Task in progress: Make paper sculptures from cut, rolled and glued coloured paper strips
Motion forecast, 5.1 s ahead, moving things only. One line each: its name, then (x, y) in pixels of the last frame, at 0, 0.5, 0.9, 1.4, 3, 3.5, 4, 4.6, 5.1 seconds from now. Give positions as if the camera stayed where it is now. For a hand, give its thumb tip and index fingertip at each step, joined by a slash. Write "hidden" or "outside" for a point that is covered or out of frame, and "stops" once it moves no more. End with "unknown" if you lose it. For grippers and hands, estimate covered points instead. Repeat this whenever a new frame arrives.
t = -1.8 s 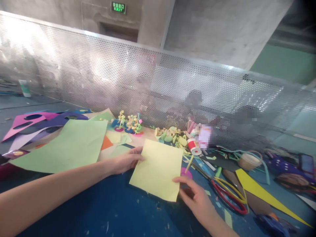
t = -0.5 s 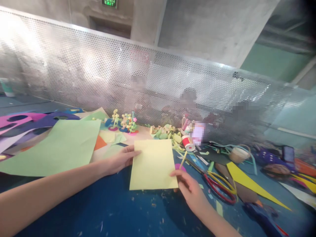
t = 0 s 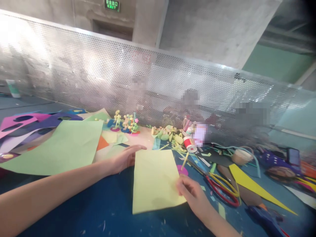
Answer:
small pale yellow paper sheet: (157, 179) (152, 183) (126, 150) (121, 143) stops
large light green paper sheet: (67, 147) (67, 147) (67, 147) (68, 144) (126, 175) (129, 174) (129, 171) stops
left hand: (142, 148)/(146, 149) (142, 159)/(148, 148) (118, 139)/(122, 137) (110, 131)/(108, 130) (136, 202)/(141, 204) (142, 193)/(143, 197) (141, 191)/(151, 195) (140, 192)/(152, 198) (139, 190)/(153, 196)
right hand: (177, 181)/(183, 195) (175, 180)/(173, 183) (176, 179)/(171, 175) (175, 180)/(171, 177) (169, 201)/(167, 197) (167, 195)/(169, 199) (166, 191)/(171, 196) stops

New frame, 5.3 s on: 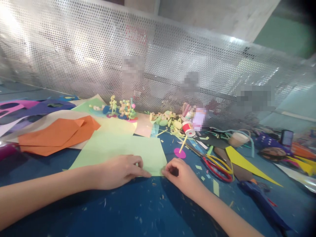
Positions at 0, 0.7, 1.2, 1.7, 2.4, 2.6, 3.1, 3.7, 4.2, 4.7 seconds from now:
large light green paper sheet: (123, 153) (121, 152) (121, 152) (121, 152) (122, 153) (123, 153) (136, 153) stops
left hand: (135, 172)/(152, 177) (134, 174)/(152, 179) (134, 174)/(152, 178) (135, 174)/(152, 178) (135, 174)/(151, 179) (134, 174)/(151, 179) (151, 176)/(155, 179) (142, 176)/(151, 180) (131, 175)/(141, 180) (118, 175)/(126, 176)
right hand: (164, 171)/(168, 175) (156, 173)/(168, 173) (156, 173)/(167, 173) (158, 174)/(168, 172) (172, 172)/(171, 170) (174, 165)/(171, 165) (164, 174)/(162, 175) (165, 177)/(155, 178) (168, 181)/(156, 183) (162, 185)/(146, 178)

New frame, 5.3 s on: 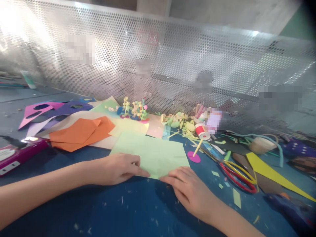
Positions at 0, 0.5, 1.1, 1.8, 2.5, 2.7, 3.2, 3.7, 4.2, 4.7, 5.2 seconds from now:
large light green paper sheet: (151, 155) (151, 155) (151, 155) (149, 155) (147, 155) (148, 156) (148, 155) (147, 155) (146, 155) stops
left hand: (133, 172)/(148, 178) (131, 173)/(141, 175) (125, 170)/(132, 174) (121, 170)/(133, 177) (112, 168)/(117, 171) (112, 166)/(118, 168) (114, 169)/(119, 169) (113, 170)/(119, 171) (104, 169)/(117, 170) (98, 169)/(112, 164) (97, 169)/(110, 163)
right hand: (174, 187)/(159, 180) (171, 188)/(155, 179) (171, 188)/(156, 179) (149, 187)/(137, 175) (148, 185)/(135, 175) (148, 186)/(135, 176) (149, 184)/(136, 175) (147, 185)/(135, 176) (138, 183)/(126, 174) (128, 186)/(120, 174) (118, 181)/(108, 172)

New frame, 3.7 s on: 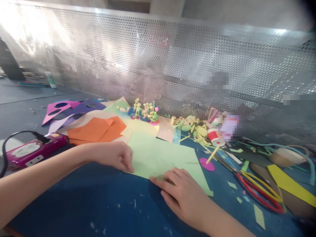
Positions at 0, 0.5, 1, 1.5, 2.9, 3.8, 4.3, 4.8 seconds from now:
large light green paper sheet: (162, 159) (161, 159) (160, 159) (160, 159) (164, 161) (159, 164) (198, 163) (178, 179)
left hand: (128, 172)/(134, 173) (120, 170)/(132, 171) (115, 169)/(128, 165) (114, 170)/(126, 164) (117, 168)/(128, 166) (128, 162)/(131, 166) (166, 106)/(180, 122) (172, 137)/(173, 135)
right hand: (164, 192)/(150, 180) (154, 188)/(142, 177) (145, 190)/(136, 177) (135, 184)/(124, 173) (222, 205)/(208, 201) (158, 188)/(157, 187) (243, 134)/(237, 137) (220, 137)/(209, 141)

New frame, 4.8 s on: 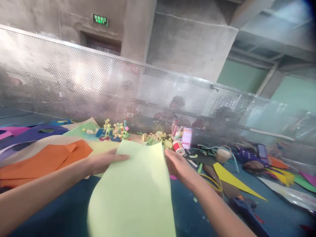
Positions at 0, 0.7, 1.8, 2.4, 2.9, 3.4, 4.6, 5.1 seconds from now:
large light green paper sheet: (136, 194) (134, 188) (139, 186) (142, 186) (139, 178) (137, 165) (130, 156) (128, 150)
red and yellow handled scissors: (206, 176) (206, 176) (206, 176) (206, 176) (206, 176) (206, 176) (198, 181) (206, 173)
left hand: (130, 157)/(135, 154) (130, 161)/(132, 161) (129, 160)/(133, 162) (128, 159)/(132, 157) (126, 157)/(130, 154) (125, 154)/(126, 150) (123, 150)/(123, 148) (118, 142)/(120, 140)
right hand: (165, 151)/(161, 155) (163, 156)/(163, 164) (161, 160)/(163, 167) (160, 161)/(163, 169) (162, 159)/(162, 166) (161, 160)/(162, 167) (199, 173)/(202, 174) (207, 177)/(210, 178)

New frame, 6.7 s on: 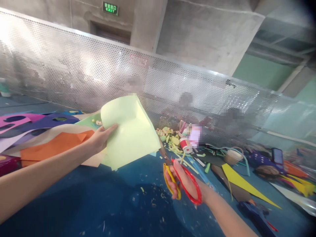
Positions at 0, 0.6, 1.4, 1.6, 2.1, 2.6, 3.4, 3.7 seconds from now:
large light green paper sheet: (129, 132) (129, 132) (129, 131) (129, 131) (132, 130) (134, 134) stops
left hand: (119, 126)/(120, 124) (119, 126)/(120, 124) (119, 125)/(120, 123) (118, 125)/(120, 123) (120, 126)/(122, 122) (124, 131)/(127, 126) stops

